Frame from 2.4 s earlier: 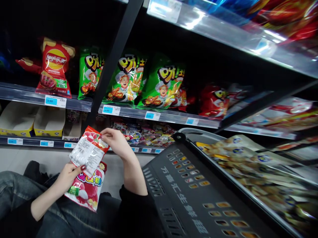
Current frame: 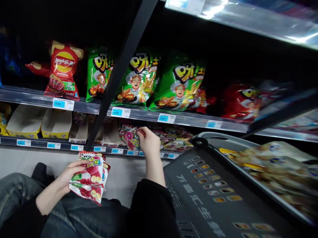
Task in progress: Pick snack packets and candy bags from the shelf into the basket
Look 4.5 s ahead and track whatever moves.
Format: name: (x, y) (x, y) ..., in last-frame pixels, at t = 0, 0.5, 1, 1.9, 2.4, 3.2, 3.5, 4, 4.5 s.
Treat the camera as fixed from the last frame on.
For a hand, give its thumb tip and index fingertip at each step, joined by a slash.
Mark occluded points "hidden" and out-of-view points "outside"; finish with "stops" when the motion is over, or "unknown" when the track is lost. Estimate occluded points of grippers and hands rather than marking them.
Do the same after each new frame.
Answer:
bunch of red-and-white QQ candy bags: (89, 177) (92, 197) (92, 198) (97, 204) (95, 215) (93, 198) (93, 197) (93, 192) (91, 197)
red-and-white QQ candy bag: (131, 138) (105, 162) (102, 163) (100, 181) (104, 172) (96, 162) (98, 161) (96, 159) (97, 159)
left hand: (88, 169)/(91, 162) (95, 185)/(97, 177) (96, 177)/(97, 177) (94, 189)/(92, 182) (91, 185)/(97, 176) (96, 179)/(95, 171) (96, 180)/(95, 169) (93, 175)/(94, 169) (93, 177)/(94, 170)
right hand: (138, 132)/(137, 131) (107, 142)/(107, 142) (105, 148)/(103, 143) (124, 162)/(124, 166) (121, 151)/(120, 153) (104, 142)/(102, 143) (105, 140)/(104, 141) (104, 137)/(103, 137) (105, 137)/(105, 137)

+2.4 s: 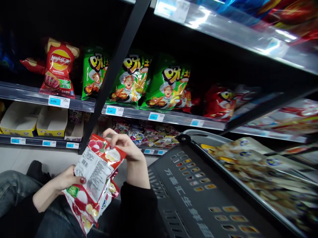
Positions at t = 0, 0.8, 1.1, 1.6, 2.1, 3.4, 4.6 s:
bunch of red-and-white QQ candy bags: (89, 206) (88, 191) (87, 190) (87, 186) (86, 190) (87, 199) (85, 187)
red-and-white QQ candy bag: (98, 167) (91, 158) (93, 157) (91, 154) (92, 154) (104, 160) (94, 157)
left hand: (86, 179)/(92, 171) (91, 174)/(90, 166) (91, 174)/(90, 165) (88, 170)/(89, 164) (88, 171)/(89, 165) (82, 182)/(88, 173) (88, 170)/(88, 169)
right hand: (114, 146)/(113, 148) (99, 139)/(97, 140) (100, 137)/(99, 138) (99, 134)/(98, 134) (100, 134)/(100, 134) (109, 143)/(119, 146) (102, 141)/(102, 143)

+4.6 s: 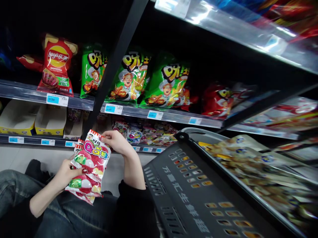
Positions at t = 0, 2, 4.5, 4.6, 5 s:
bunch of red-and-white QQ candy bags: (84, 185) (78, 168) (75, 156) (75, 156) (75, 158)
red-and-white QQ candy bag: (93, 155) (74, 153) (110, 152) (110, 152) (95, 153)
left hand: (87, 168)/(87, 167) (71, 157)/(68, 152) (69, 151)/(62, 132) (69, 152)/(62, 132) (70, 149)/(70, 146)

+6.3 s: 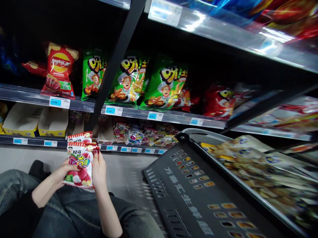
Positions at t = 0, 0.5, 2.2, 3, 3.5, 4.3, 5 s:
bunch of red-and-white QQ candy bags: (80, 161) (79, 160) (77, 156) (77, 156) (78, 159) (83, 169) (73, 146)
red-and-white QQ candy bag: (80, 164) (80, 163) (117, 181) (150, 182) (152, 180) (101, 164) hidden
red-and-white QQ candy bag: hidden hidden (76, 162) (76, 161) (76, 165) (80, 180) (75, 162)
left hand: (81, 167)/(81, 158) (85, 162)/(81, 153) (76, 153)/(76, 149) (77, 152)/(77, 149) (77, 155)/(75, 151) (81, 165)/(80, 160) (76, 153)/(75, 148)
right hand: (96, 151)/(90, 151) (87, 157)/(89, 158) (126, 151)/(121, 160) (127, 154)/(129, 165) (129, 153)/(130, 163) (108, 153)/(104, 158) (86, 158)/(86, 155)

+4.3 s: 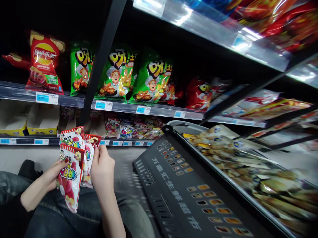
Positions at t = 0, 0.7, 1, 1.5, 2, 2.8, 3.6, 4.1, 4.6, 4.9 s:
bunch of red-and-white QQ candy bags: (74, 165) (64, 143) (59, 134) (66, 145) (66, 145) (65, 143) (75, 159) (73, 154) (74, 158) (73, 158)
red-and-white QQ candy bag: (71, 176) (66, 159) (69, 158) (125, 172) (124, 163) (111, 164) (96, 152) hidden hidden hidden
red-and-white QQ candy bag: hidden hidden hidden (63, 146) (63, 146) (61, 144) (72, 159) (72, 155) stops
left hand: (72, 161)/(71, 157) (66, 150)/(66, 145) (55, 143)/(63, 140) (60, 146)/(64, 145) (60, 146)/(64, 145) (58, 144)/(65, 144) (69, 153)/(72, 150) (66, 151)/(66, 147) (69, 161)/(71, 151) (70, 158)/(72, 150)
right hand: (98, 147)/(94, 153) (76, 154)/(77, 151) (82, 151)/(80, 149) (109, 151)/(101, 158) (105, 146)/(109, 146) (124, 147)/(120, 150) (98, 145)/(95, 145) (74, 153)/(79, 143) (80, 150)/(87, 141) (75, 153)/(82, 144)

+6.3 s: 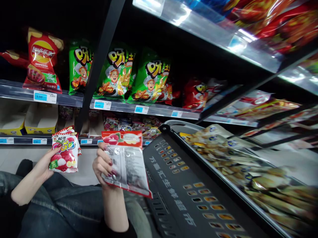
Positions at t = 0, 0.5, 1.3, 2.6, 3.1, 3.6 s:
red-and-white QQ candy bag: (126, 163) (122, 163) (100, 153) hidden hidden hidden
red-and-white QQ candy bag: (64, 153) (62, 152) (59, 160) (69, 157) (126, 168) (124, 158)
left hand: (62, 148)/(65, 145) (60, 146)/(66, 144) (59, 151)/(63, 146) (64, 149)/(66, 146) (63, 148)/(57, 133) (60, 150)/(65, 145)
right hand: (107, 149)/(109, 150) (106, 151)/(105, 153) (111, 146)/(109, 150) (77, 152)/(78, 152) (109, 149)/(106, 155) (106, 145)/(111, 148)

